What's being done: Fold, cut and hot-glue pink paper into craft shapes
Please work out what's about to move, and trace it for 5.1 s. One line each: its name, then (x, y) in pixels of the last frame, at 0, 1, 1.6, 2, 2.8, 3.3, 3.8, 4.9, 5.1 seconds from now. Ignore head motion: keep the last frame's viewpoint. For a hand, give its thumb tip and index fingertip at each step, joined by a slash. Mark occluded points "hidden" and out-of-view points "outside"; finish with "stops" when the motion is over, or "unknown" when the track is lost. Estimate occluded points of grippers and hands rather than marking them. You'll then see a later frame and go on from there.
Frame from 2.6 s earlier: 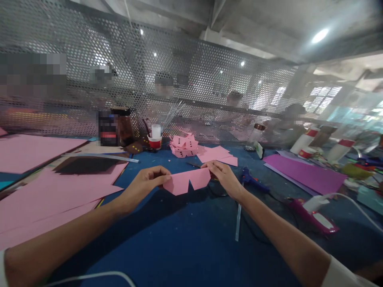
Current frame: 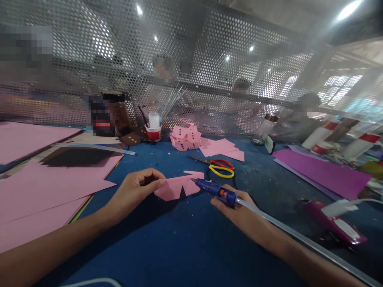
notched pink paper cutout: (180, 185) (180, 184) (180, 184) (180, 184) (180, 184) (180, 184) (176, 174) (116, 168) (117, 168)
blue hot glue gun: (218, 191) (218, 192) (217, 192) (218, 192) (218, 193) (217, 193) (225, 186) (173, 169) (173, 171)
left hand: (167, 179)/(165, 184) (166, 180)/(165, 183) (167, 180)/(165, 184) (167, 180)/(164, 184) (167, 180)/(164, 184) (167, 179)/(165, 184) (161, 171)/(159, 175) (93, 173)/(96, 171) (95, 172)/(98, 172)
right hand: (213, 200)/(222, 206) (214, 201)/(223, 206) (214, 201)/(224, 207) (214, 200)/(225, 206) (215, 200)/(225, 206) (215, 200)/(226, 207) (214, 197)/(216, 200) (175, 182)/(179, 183) (175, 184)/(178, 185)

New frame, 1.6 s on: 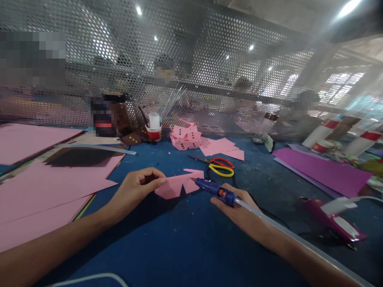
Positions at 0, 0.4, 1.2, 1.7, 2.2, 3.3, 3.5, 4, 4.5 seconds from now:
notched pink paper cutout: (180, 183) (180, 183) (180, 183) (180, 183) (176, 173) (117, 168) stops
blue hot glue gun: (217, 191) (217, 190) (217, 191) (216, 191) (224, 184) (178, 171) stops
left hand: (168, 179)/(165, 183) (167, 179)/(165, 183) (167, 179)/(165, 183) (167, 178)/(165, 183) (161, 171)/(160, 174) (95, 172)/(98, 171) stops
right hand: (213, 199)/(224, 205) (214, 199)/(224, 205) (214, 198)/(225, 204) (214, 199)/(226, 205) (213, 195)/(215, 198) (175, 181)/(179, 182) stops

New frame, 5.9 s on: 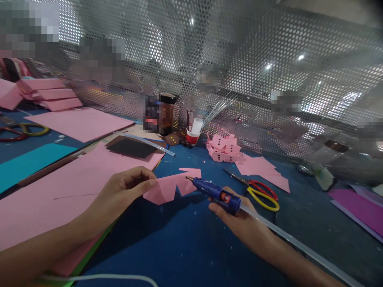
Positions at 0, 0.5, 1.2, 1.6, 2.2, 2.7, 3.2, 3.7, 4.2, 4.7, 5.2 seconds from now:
right hand: (213, 206)/(213, 204) (213, 205)/(214, 205) (214, 206)/(215, 205) (214, 207)/(214, 205) (214, 207)/(215, 205) (212, 206)/(218, 210) (213, 207)/(216, 207) (212, 207)/(220, 212) stops

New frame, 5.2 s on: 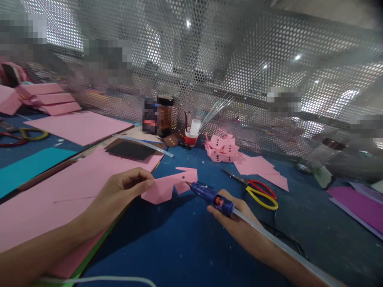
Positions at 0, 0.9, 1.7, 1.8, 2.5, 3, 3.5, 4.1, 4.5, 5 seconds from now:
notched pink paper cutout: (171, 184) (167, 177) (160, 168) (160, 168) (160, 169) (161, 169) (167, 179) (170, 183) stops
blue hot glue gun: (213, 198) (223, 189) (220, 194) (219, 194) (218, 194) (222, 189) (224, 192) (219, 198) stops
left hand: (156, 181)/(152, 186) (152, 175)/(148, 179) (144, 170)/(144, 168) (145, 170)/(144, 168) (146, 170)/(145, 169) (146, 171)/(146, 171) (153, 176)/(150, 182) (154, 180)/(149, 186) stops
right hand: (210, 207)/(217, 211) (212, 201)/(211, 203) (219, 206)/(223, 211) (219, 206)/(220, 208) (217, 205)/(217, 204) (217, 202)/(219, 204) (213, 203)/(213, 203) (212, 209)/(216, 209) stops

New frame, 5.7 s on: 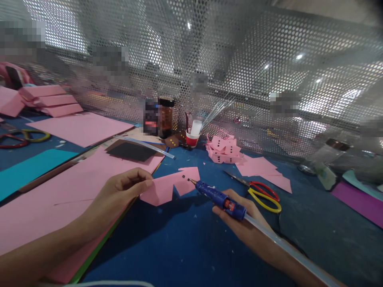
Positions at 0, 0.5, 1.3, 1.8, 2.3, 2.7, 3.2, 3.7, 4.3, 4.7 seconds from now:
notched pink paper cutout: (171, 184) (171, 185) (178, 193) (197, 194) (188, 181) (187, 181) (187, 182) (186, 181) (186, 183) (186, 185)
blue hot glue gun: (222, 200) (221, 199) (235, 181) (242, 177) (237, 189) (227, 193) stops
left hand: (155, 181)/(149, 186) (155, 181)/(151, 186) (158, 187)/(156, 193) (189, 188)/(191, 185) (191, 177)/(186, 185) (190, 177)/(186, 182) (192, 177)/(189, 183) (190, 176)/(187, 181) (192, 179)/(189, 179) (193, 180)/(192, 179)
right hand: (215, 208)/(218, 208) (215, 208)/(218, 208) (222, 190)/(220, 191) (226, 188)/(226, 189) (227, 194)/(229, 198) (218, 200)/(220, 204) (217, 201)/(217, 205) stops

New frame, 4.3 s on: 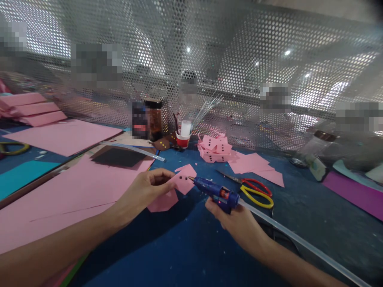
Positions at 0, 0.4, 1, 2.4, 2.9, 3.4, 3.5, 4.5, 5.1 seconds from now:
blue hot glue gun: (217, 193) (215, 194) (216, 194) (216, 194) (220, 193) (214, 199) stops
left hand: (180, 182)/(178, 182) (181, 183)/(181, 182) (182, 183)/(181, 183) (182, 182)/(181, 183) (178, 180)/(180, 176) (174, 175)/(172, 177) (174, 175)/(172, 177) (178, 177)/(178, 178) (178, 178)/(179, 180)
right hand: (207, 200)/(209, 206) (207, 202)/(208, 206) (207, 202)/(208, 207) (206, 203)/(208, 206) (208, 200)/(208, 202) (206, 208)/(215, 214) (206, 207)/(215, 214) (207, 207)/(210, 208) (206, 206)/(213, 212)

